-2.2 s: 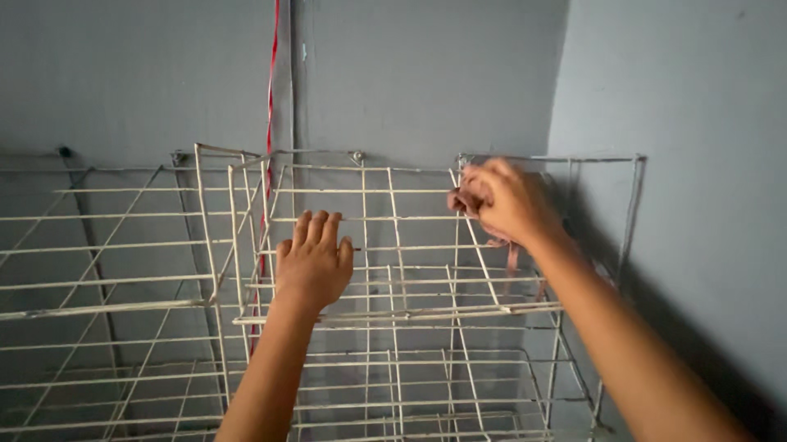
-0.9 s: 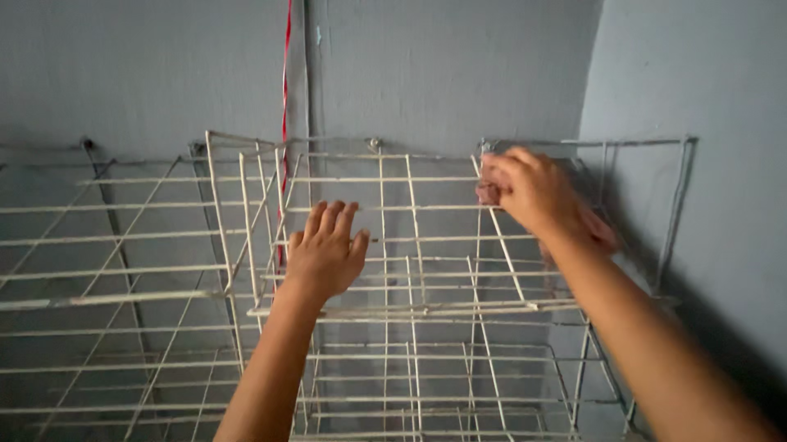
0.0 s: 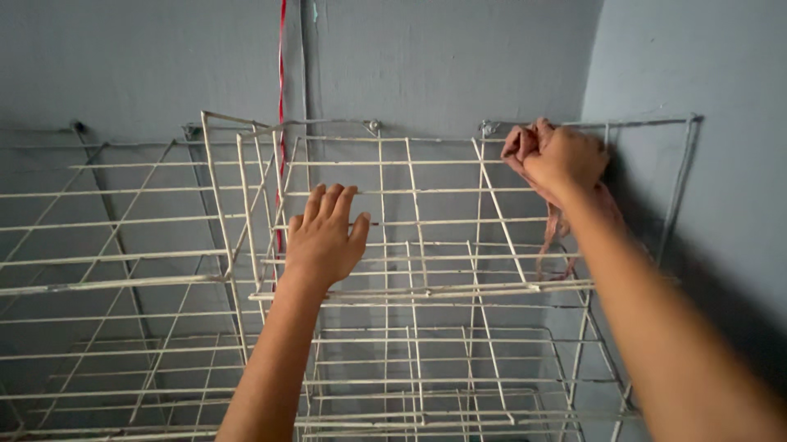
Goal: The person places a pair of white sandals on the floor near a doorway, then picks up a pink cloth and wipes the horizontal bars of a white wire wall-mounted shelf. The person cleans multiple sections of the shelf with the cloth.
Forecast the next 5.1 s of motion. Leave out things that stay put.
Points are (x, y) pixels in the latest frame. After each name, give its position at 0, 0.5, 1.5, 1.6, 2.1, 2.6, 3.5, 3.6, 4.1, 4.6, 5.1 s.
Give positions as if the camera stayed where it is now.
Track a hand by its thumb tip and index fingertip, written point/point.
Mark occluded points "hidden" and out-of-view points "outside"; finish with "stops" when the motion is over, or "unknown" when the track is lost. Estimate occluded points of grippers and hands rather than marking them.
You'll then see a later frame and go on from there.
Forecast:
pink cloth: (541, 167) (529, 165) (452, 176) (446, 175) (448, 99) (449, 146) (357, 143) (353, 144) (341, 152) (362, 162) (358, 192)
left hand: (363, 216)/(349, 185) (362, 213)/(350, 183) (366, 214)/(351, 183) (367, 214)/(352, 182) (366, 213)/(351, 180) (367, 214)/(351, 182) (336, 210)/(295, 169) (331, 210)/(293, 163) (320, 214)/(283, 165) stops
right hand: (523, 136)/(537, 136) (521, 149)/(526, 141) (446, 172)/(446, 145) (440, 165)/(432, 146) (448, 114)/(453, 67) (394, 149)/(398, 133) (329, 130)/(334, 99) (319, 133)/(320, 101) (319, 162)/(316, 148) (337, 114)/(348, 113) (332, 171)/(331, 158)

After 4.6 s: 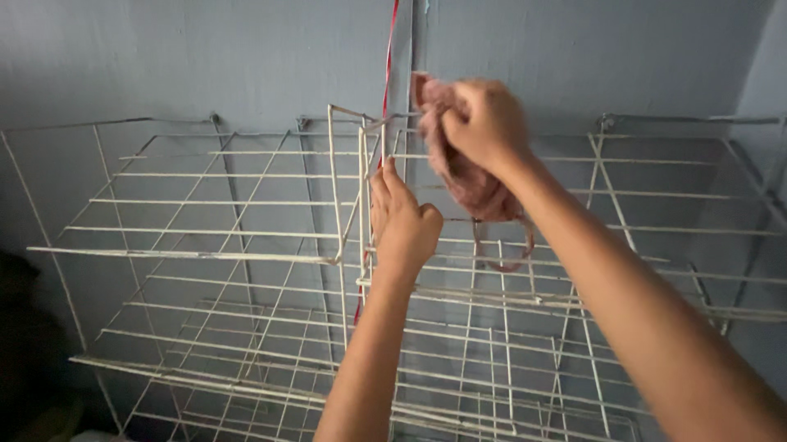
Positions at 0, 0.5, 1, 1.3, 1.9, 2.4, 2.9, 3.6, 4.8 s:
pink cloth: (465, 160) (456, 190) (490, 150) (530, 167) (548, 166) (542, 168) (548, 168) (555, 178) (565, 177)
left hand: (422, 208)/(385, 159) (420, 209)/(387, 161) (439, 209)/(416, 180) (447, 208)/(421, 175) (447, 209)/(422, 177) (446, 211)/(434, 178) stops
right hand: (444, 110)/(455, 110) (433, 167)/(431, 155) (508, 118)/(490, 106) (525, 160)/(536, 137) (554, 171)/(554, 132) (557, 174)/(550, 143) (572, 158)/(558, 136) (561, 173)/(563, 145) (571, 153)/(565, 125)

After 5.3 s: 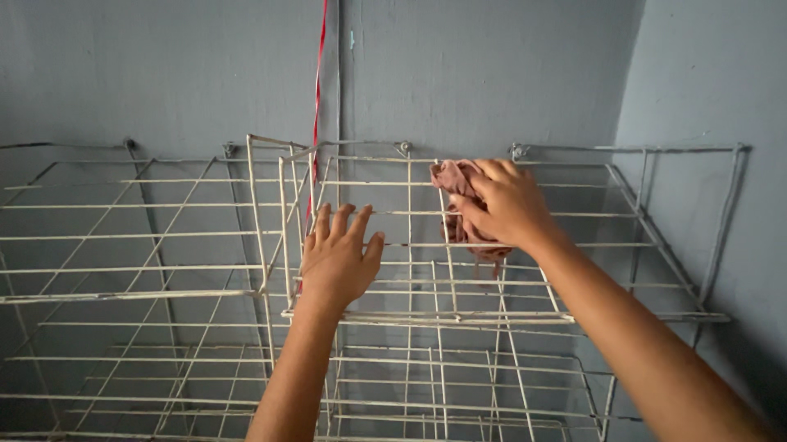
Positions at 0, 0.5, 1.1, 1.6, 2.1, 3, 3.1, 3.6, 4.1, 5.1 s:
pink cloth: (470, 206) (469, 205) (473, 211) (476, 211) (488, 211) (483, 212) (488, 213) (477, 206) (481, 203) (466, 212)
right hand: (459, 200)/(471, 179) (463, 199)/(461, 177) (450, 202)/(457, 180) (464, 197)/(466, 178) (477, 191)/(488, 172) (478, 188)/(484, 170) (482, 190)/(494, 173) (459, 195)/(460, 177) (476, 188)/(480, 171) (449, 201)/(445, 179)

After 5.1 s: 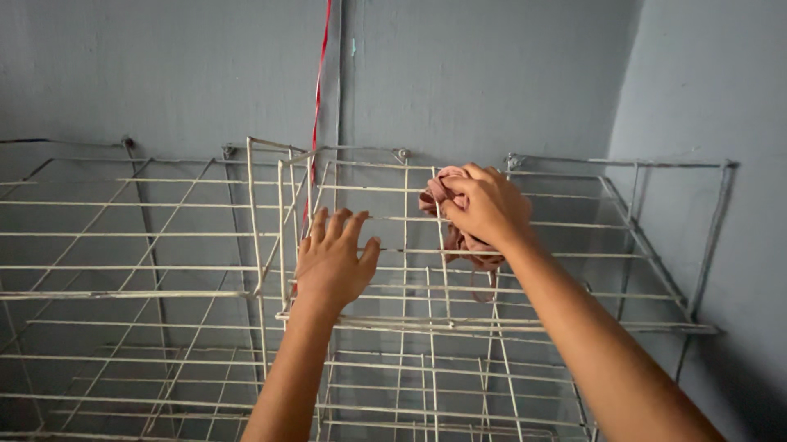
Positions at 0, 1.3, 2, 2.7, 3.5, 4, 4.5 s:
pink cloth: (462, 216) (539, 256) (538, 255) (535, 257) (559, 251) (548, 257) (541, 259)
right hand: (446, 205)/(443, 184) (518, 207)/(513, 188) (534, 193)/(532, 183) (520, 203)/(512, 191) (565, 195)/(576, 196) (532, 199)/(539, 202) (512, 200)/(508, 194)

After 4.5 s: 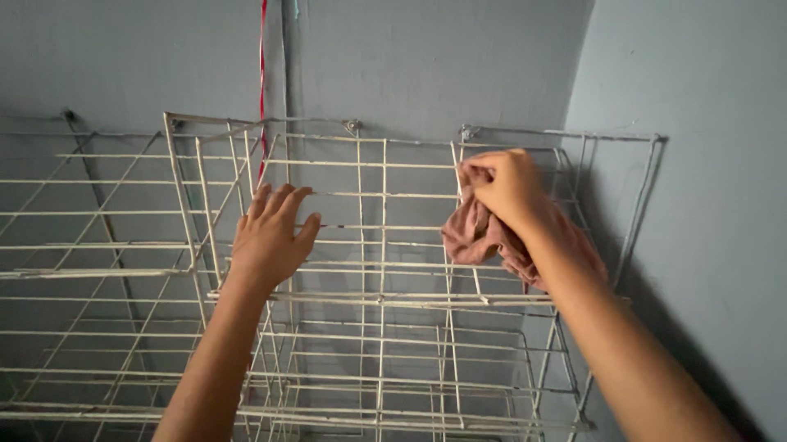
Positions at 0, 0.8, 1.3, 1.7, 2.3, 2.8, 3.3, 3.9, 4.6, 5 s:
pink cloth: (494, 228) (505, 231) (495, 228) (517, 222) (450, 199) (462, 204) (458, 230) (462, 231) (413, 192) (428, 190)
right hand: (466, 169)/(463, 162) (491, 170)/(492, 164) (486, 180)/(478, 160) (513, 176)/(517, 166) (408, 170)/(403, 140) (427, 187)/(428, 157) (457, 230)/(444, 219) (469, 211)/(466, 193) (360, 156)/(355, 140) (346, 174)/(337, 169)

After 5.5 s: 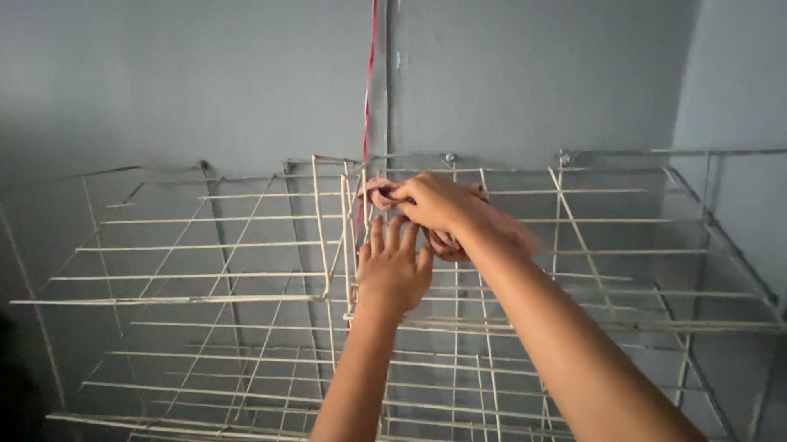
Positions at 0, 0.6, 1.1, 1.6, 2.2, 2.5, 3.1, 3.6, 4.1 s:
pink cloth: (450, 221) (460, 212) (482, 223) (485, 287) (681, 273) (657, 232) (612, 174) (586, 144) (678, 165)
right hand: (404, 205)/(387, 195) (445, 225)/(450, 203) (500, 248)/(465, 225) (524, 313)/(494, 312) (689, 303)/(677, 284) (647, 256)/(645, 224) (613, 178)/(606, 158) (599, 169)/(586, 148) (648, 192)/(648, 171)

